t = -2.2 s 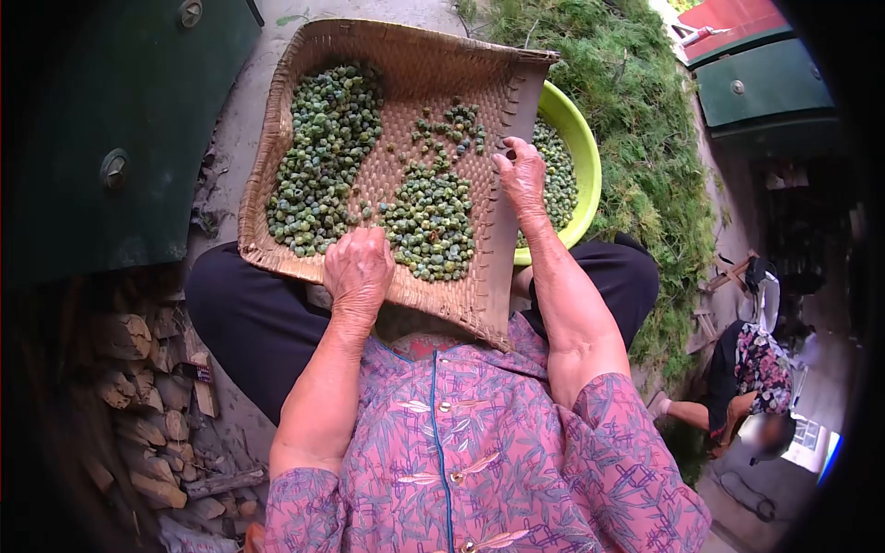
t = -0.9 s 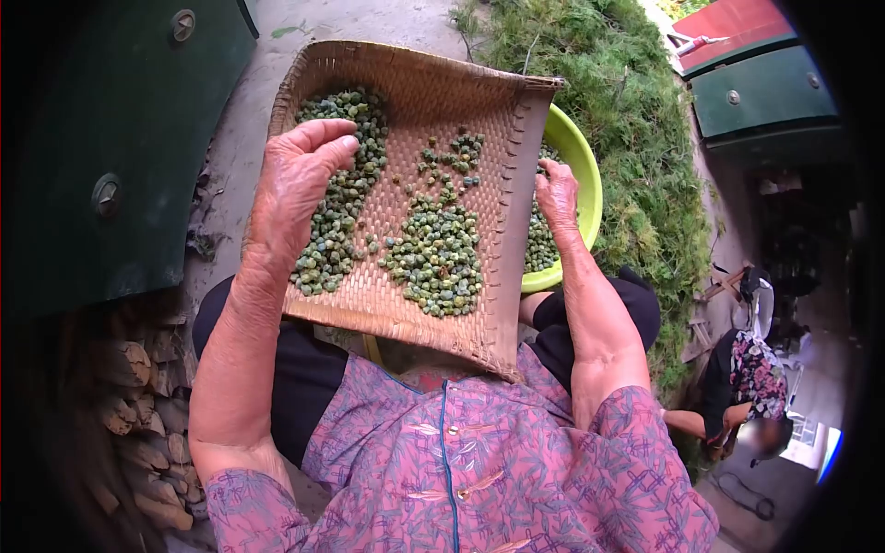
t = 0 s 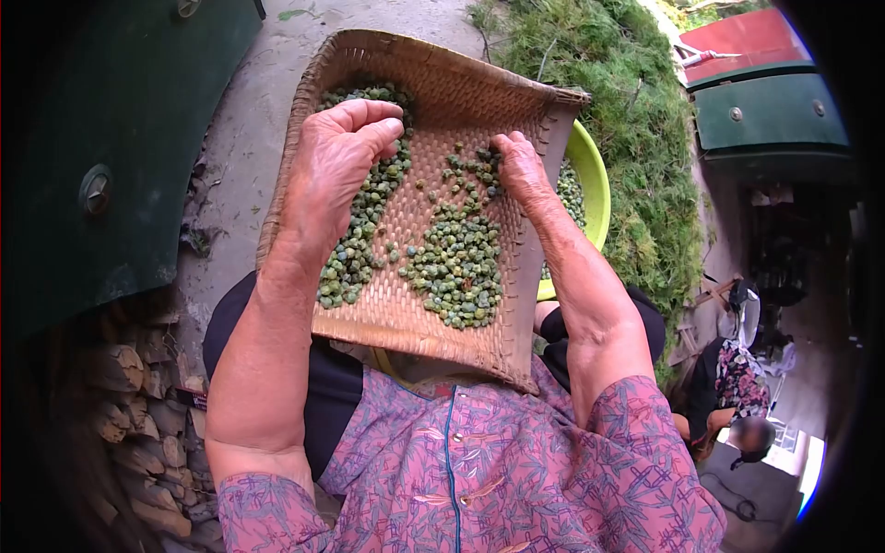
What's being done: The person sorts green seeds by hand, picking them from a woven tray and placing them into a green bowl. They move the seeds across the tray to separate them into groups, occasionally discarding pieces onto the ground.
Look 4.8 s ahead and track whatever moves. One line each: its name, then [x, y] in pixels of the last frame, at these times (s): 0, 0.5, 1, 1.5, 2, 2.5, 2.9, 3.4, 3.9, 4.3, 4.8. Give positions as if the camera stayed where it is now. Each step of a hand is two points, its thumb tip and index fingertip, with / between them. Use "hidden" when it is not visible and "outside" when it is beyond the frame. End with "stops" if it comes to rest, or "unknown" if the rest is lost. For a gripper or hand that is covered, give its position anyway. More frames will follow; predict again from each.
pinch of green seeds: [494, 152] [527, 165] hidden hidden hidden hidden hidden hidden hidden hidden hidden
pinch of green seeds: hidden [483, 154] [483, 154] [489, 149] [569, 187] hidden hidden hidden hidden hidden hidden
pinch of green seeds: hidden hidden hidden hidden hidden [450, 160] [466, 160] [450, 166] [467, 166] [574, 208] hidden
right hand: [507, 162]/[495, 144] [526, 169]/[528, 157] [532, 179]/[532, 165] [487, 154]/[488, 144] [568, 191]/[568, 176] [464, 162]/[447, 144] [466, 170]/[461, 150] [455, 179]/[446, 156] [468, 177]/[466, 156] [570, 212]/[576, 192] [452, 177]/[452, 164]

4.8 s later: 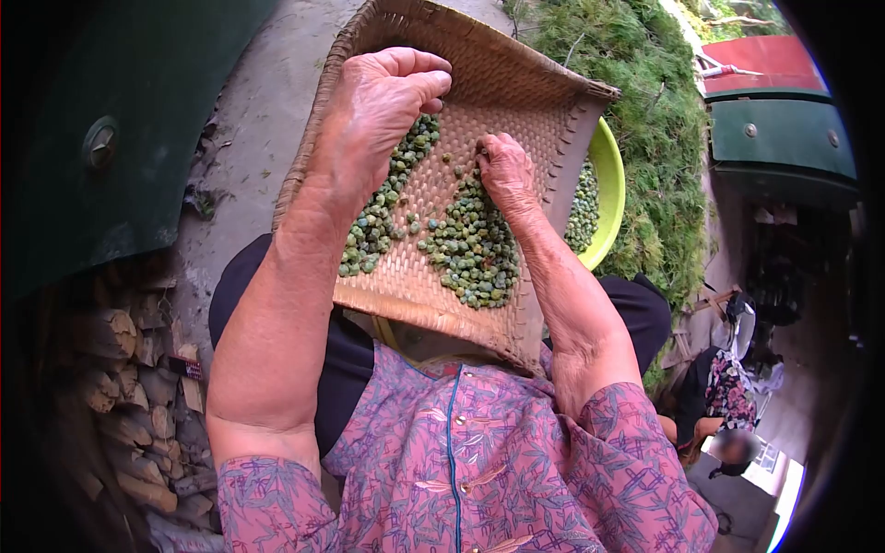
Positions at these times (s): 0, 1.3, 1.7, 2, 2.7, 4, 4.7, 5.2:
pinch of green seeds: [483, 152] [521, 153] [553, 158] [592, 178] hidden hidden hidden hidden
left hand: [449, 74]/[450, 68] [446, 77]/[446, 73] [445, 76]/[446, 72] [451, 81]/[451, 77] [452, 84]/[455, 80] [459, 92]/[459, 85] stops
right hand: [480, 154]/[481, 141] [519, 155]/[524, 143] [550, 156]/[553, 147] [592, 182]/[598, 173] [584, 194]/[590, 189] [556, 182]/[559, 175] [519, 190]/[523, 181] [512, 187]/[520, 180]

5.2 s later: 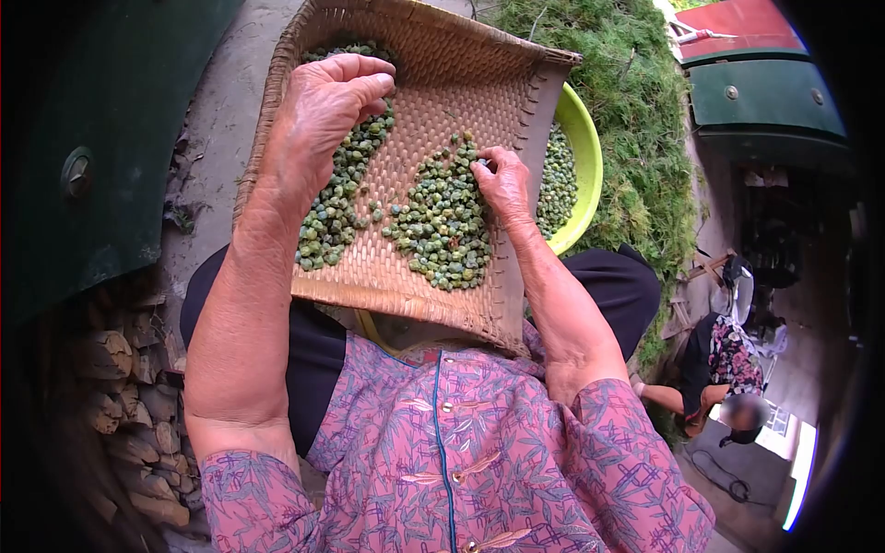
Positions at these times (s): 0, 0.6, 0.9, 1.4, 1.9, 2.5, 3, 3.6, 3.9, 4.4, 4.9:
pinch of green seeds: [483, 162] [484, 149] [500, 148] hidden hidden hidden hidden hidden hidden hidden hidden
pinch of green seeds: hidden hidden hidden [461, 138] [467, 132] [566, 174] hidden hidden hidden hidden hidden
pinch of green seeds: hidden hidden hidden hidden hidden hidden [452, 146] [462, 145] [514, 121] [569, 165] hidden
right hand: [475, 164]/[483, 156] [479, 149]/[482, 142] [494, 148]/[498, 140] [503, 141]/[508, 130] [464, 132]/[465, 128] [560, 171]/[562, 164] [522, 121]/[524, 114] [467, 150]/[460, 144] [514, 129]/[515, 120] [568, 168]/[571, 156] [438, 145]/[440, 134]

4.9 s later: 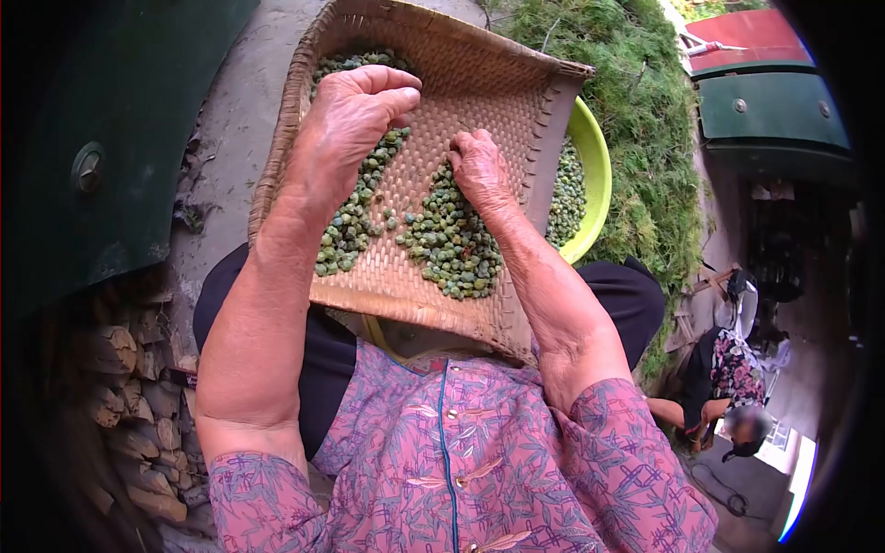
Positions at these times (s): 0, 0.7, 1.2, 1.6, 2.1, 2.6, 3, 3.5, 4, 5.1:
pinch of green seeds: [454, 156] [573, 183] hidden hidden hidden hidden hidden hidden hidden hidden
pinch of green seeds: hidden [449, 169] [437, 164] [438, 164] [444, 171] [562, 183] [623, 207] hidden hidden hidden
left hand: [418, 93]/[419, 86] [421, 95]/[424, 89] [419, 93]/[422, 87] [423, 96]/[424, 90] [423, 100]/[425, 92] [421, 107]/[423, 101] [413, 173]/[411, 167] [462, 244]/[456, 228] [501, 223]/[492, 214] [503, 203]/[497, 190]
right hand: [453, 155]/[455, 145] [569, 184]/[572, 171] [434, 175]/[443, 153] [443, 171]/[444, 160] [445, 173]/[441, 166] [553, 177]/[548, 168] [603, 185]/[594, 175] [592, 166]/[586, 156] [615, 161]/[611, 148] [634, 163]/[629, 151]

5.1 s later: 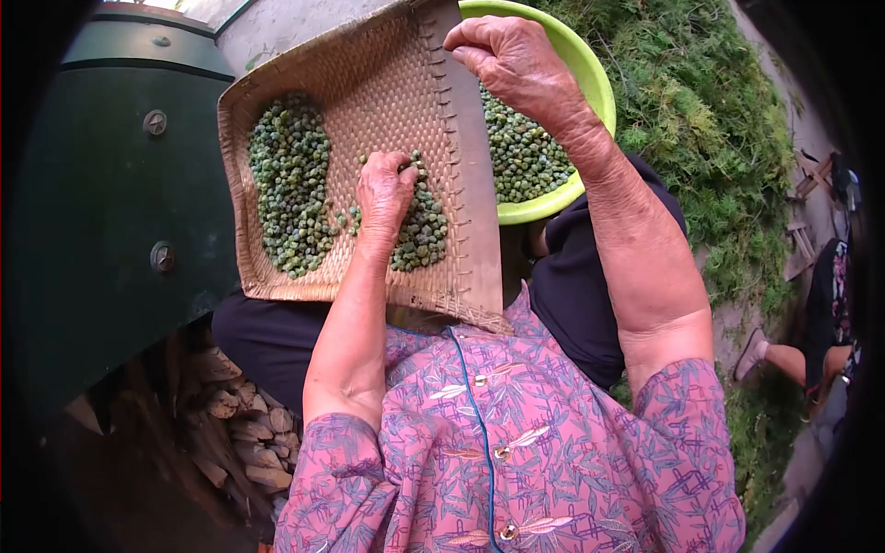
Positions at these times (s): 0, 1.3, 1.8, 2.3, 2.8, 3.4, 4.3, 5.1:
pinch of green seeds: [407, 165] [426, 155] [474, 117] hidden hidden hidden hidden hidden
left hand: [414, 165]/[407, 155] [429, 161]/[429, 148] [468, 111]/[468, 102] [398, 162]/[385, 146] [395, 151]/[395, 134] [396, 144]/[395, 132] [420, 150]/[416, 133] [468, 190]/[468, 175]

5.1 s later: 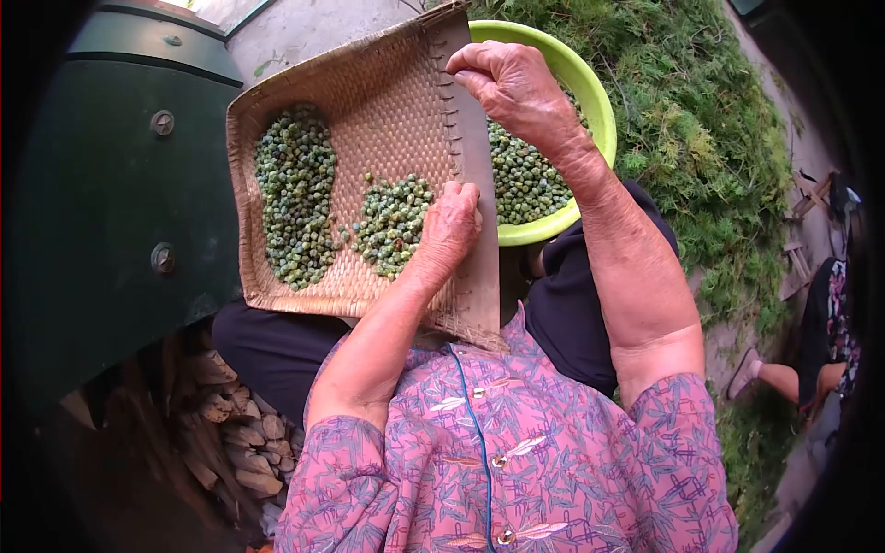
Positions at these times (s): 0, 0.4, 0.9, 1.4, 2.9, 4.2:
round green seed: [474, 205] [499, 159] hidden hidden hidden hidden
pinch of green seeds: hidden hidden [412, 178] [399, 182] [371, 182] [414, 167]
left hand: [470, 212]/[471, 197] [515, 165]/[508, 146] [396, 192]/[411, 168] [399, 189]/[398, 178] [370, 191]/[368, 177] [415, 177]/[414, 156]

